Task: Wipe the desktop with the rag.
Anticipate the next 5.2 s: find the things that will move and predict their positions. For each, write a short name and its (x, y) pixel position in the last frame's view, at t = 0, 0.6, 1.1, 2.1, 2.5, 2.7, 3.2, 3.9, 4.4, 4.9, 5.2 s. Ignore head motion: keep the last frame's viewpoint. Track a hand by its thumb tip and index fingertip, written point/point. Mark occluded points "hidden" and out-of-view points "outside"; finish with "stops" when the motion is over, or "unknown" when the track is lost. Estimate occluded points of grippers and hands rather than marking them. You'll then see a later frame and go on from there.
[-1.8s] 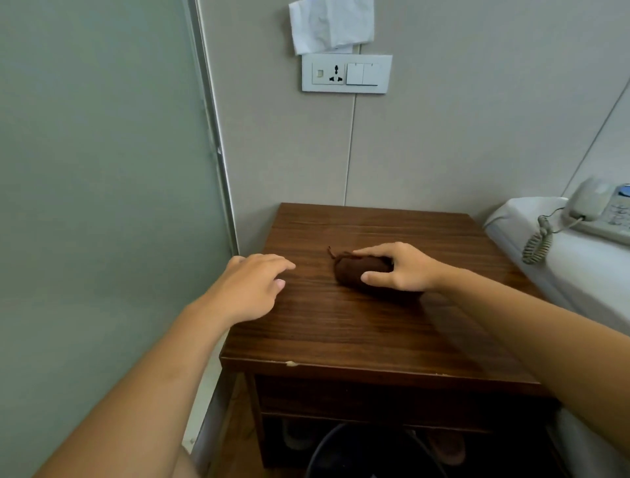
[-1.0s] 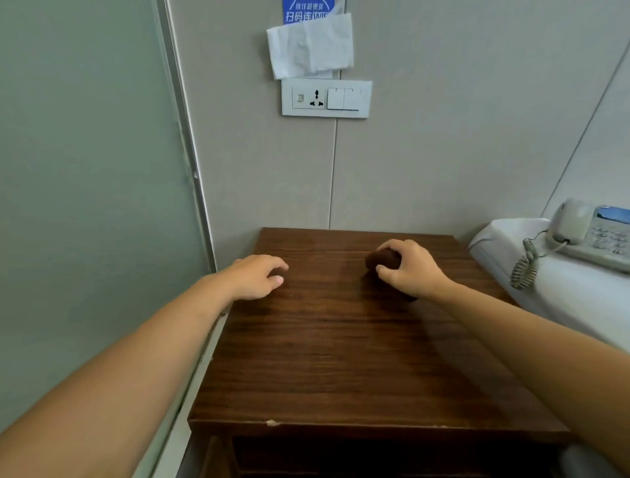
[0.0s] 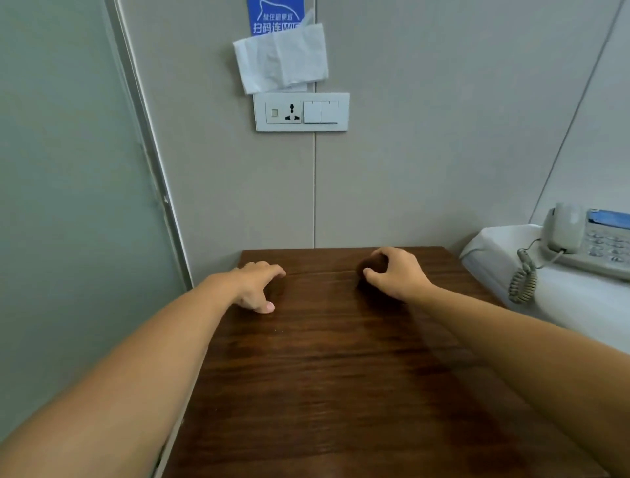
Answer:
dark brown rag: (375, 266) (323, 288) (286, 269) (275, 338) (273, 333) (282, 429) (249, 337) (324, 419) (348, 267) (281, 269) (242, 255)
left hand: (270, 308)/(280, 274) (267, 309)/(279, 273) (274, 309)/(260, 278) (234, 321)/(249, 297) (226, 351)/(240, 323) (230, 374)/(248, 341) (183, 421)/(198, 359) (244, 388)/(250, 341) (276, 331)/(278, 302) (277, 327)/(277, 299) (223, 311)/(229, 298)
right hand: (363, 272)/(372, 261) (321, 295)/(313, 282) (281, 275)/(275, 265) (270, 346)/(257, 334) (268, 352)/(255, 333) (277, 464)/(256, 441) (239, 359)/(230, 339) (313, 428)/(298, 432) (339, 268)/(347, 259) (274, 268)/(271, 265) (244, 258)/(236, 253)

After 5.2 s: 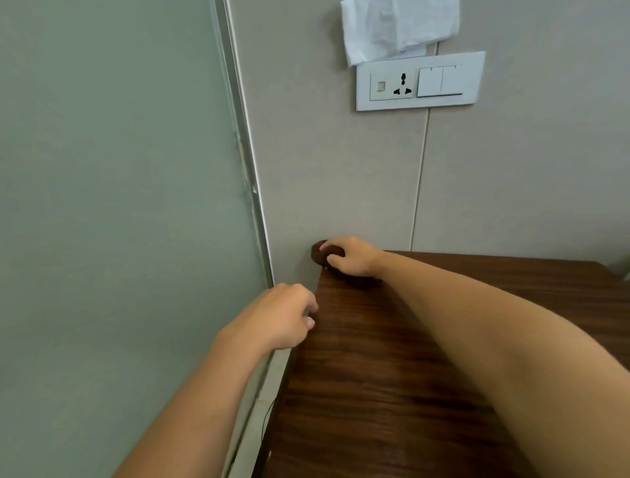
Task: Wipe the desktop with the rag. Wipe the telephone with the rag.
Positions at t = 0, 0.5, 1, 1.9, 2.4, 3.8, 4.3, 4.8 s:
dark brown rag: (327, 254) (333, 322) outside outside outside outside stops
left hand: (311, 319)/(316, 304) (299, 314)/(312, 304) (350, 424)/(390, 405) (376, 423)/(428, 401) outside/(608, 460) outside outside outside
right hand: (331, 259)/(323, 252) (352, 325)/(329, 321) outside outside outside outside outside outside

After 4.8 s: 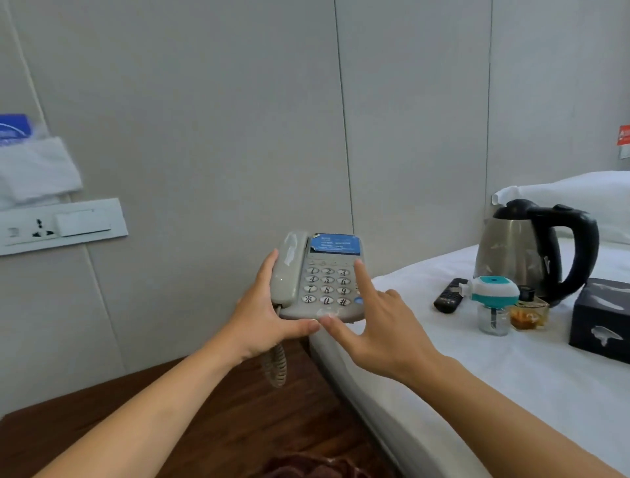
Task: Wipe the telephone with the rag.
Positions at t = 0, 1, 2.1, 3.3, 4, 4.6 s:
dark brown rag: (307, 467) (307, 467) outside outside outside outside
grey corded telephone: (317, 277) outside outside outside outside outside
left hand: (323, 331)/(279, 250) outside outside outside outside outside
right hand: (323, 318)/(360, 252) outside outside outside outside outside

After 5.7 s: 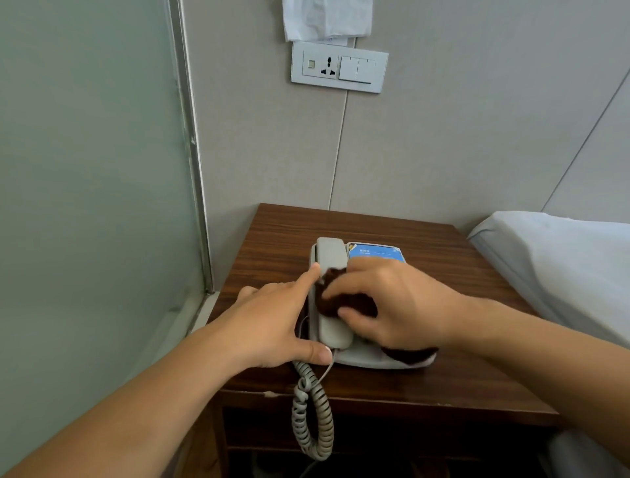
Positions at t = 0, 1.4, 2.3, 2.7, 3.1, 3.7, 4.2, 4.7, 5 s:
dark brown rag: (356, 307) (363, 299) (422, 333) (436, 360) (418, 363) (433, 376) (439, 363) (466, 358) (483, 320)
left hand: (337, 356)/(322, 258) (333, 358)/(327, 253) (362, 301)/(359, 263) (366, 302)/(357, 263) (365, 303)/(356, 264) (365, 303)/(356, 266) (365, 304)/(358, 267) (366, 305)/(360, 265) (365, 292)/(344, 247)
right hand: (341, 311)/(323, 297) (344, 303)/(327, 294) (410, 349)/(391, 319) (431, 385)/(407, 360) (414, 390)/(391, 367) (423, 406)/(403, 385) (433, 383)/(410, 359) (450, 363)/(435, 341) (455, 285)/(457, 269)

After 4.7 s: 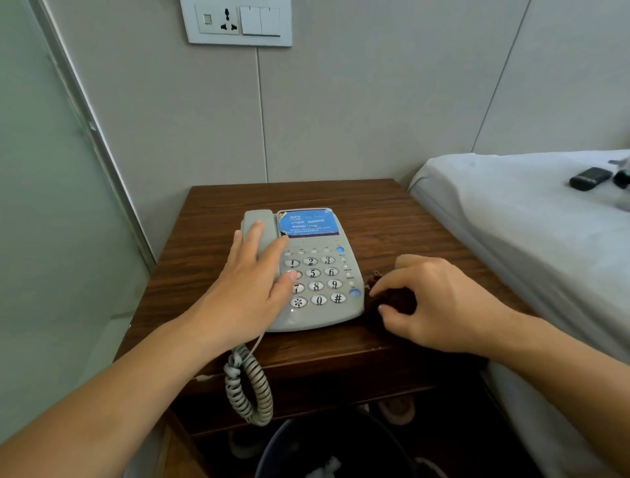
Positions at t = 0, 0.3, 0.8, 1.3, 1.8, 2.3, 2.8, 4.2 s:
dark brown rag: (392, 301) (405, 262) (365, 225) (369, 228) (368, 224) (383, 266) (385, 271) (319, 219)
grey corded telephone: (301, 269) (304, 270) (305, 270) (308, 267) (307, 268) (307, 267) (307, 264) (258, 221)
left hand: (294, 270)/(287, 232) (291, 257)/(266, 216) (293, 252)/(260, 205) (288, 240)/(264, 202) (289, 240)/(264, 201) (323, 258)/(293, 218) (348, 333)/(324, 238) (283, 282)/(263, 186)
right hand: (377, 309)/(364, 292) (376, 234)/(379, 219) (340, 202)/(341, 187) (354, 212)/(345, 202) (352, 210)/(343, 200) (358, 232)/(361, 238) (354, 236)/(357, 250) (279, 181)/(272, 170)

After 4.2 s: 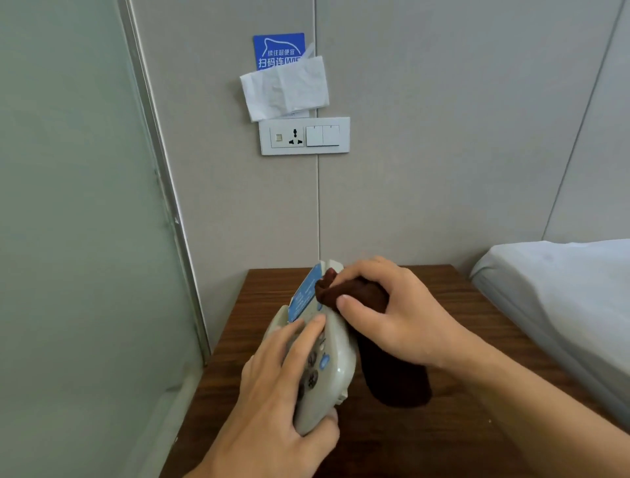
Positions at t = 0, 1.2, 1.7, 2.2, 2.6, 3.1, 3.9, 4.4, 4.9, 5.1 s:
dark brown rag: (382, 345) (370, 357) (366, 303) (364, 288) (403, 390) (417, 399) (395, 463) (401, 448) (437, 434) (438, 414)
grey corded telephone: (317, 345) (303, 340) (310, 338) (314, 338) (318, 340) (344, 356) (366, 366) stops
left hand: (340, 416)/(325, 313) (326, 404)/(311, 308) (330, 402)/(314, 307) (334, 407)/(321, 308) (348, 410)/(342, 313) (359, 476)/(377, 337) (348, 450)/(372, 369) (340, 448)/(376, 375) (361, 453)/(380, 375) (342, 368)/(340, 311)
right hand: (339, 300)/(333, 289) (329, 309)/(325, 302) (333, 261)/(328, 258) (332, 248)/(327, 250) (360, 332)/(349, 321) (391, 366)/(406, 331) outside/(373, 446) (386, 465)/(389, 437) (425, 444)/(430, 433) (420, 430)/(425, 417)

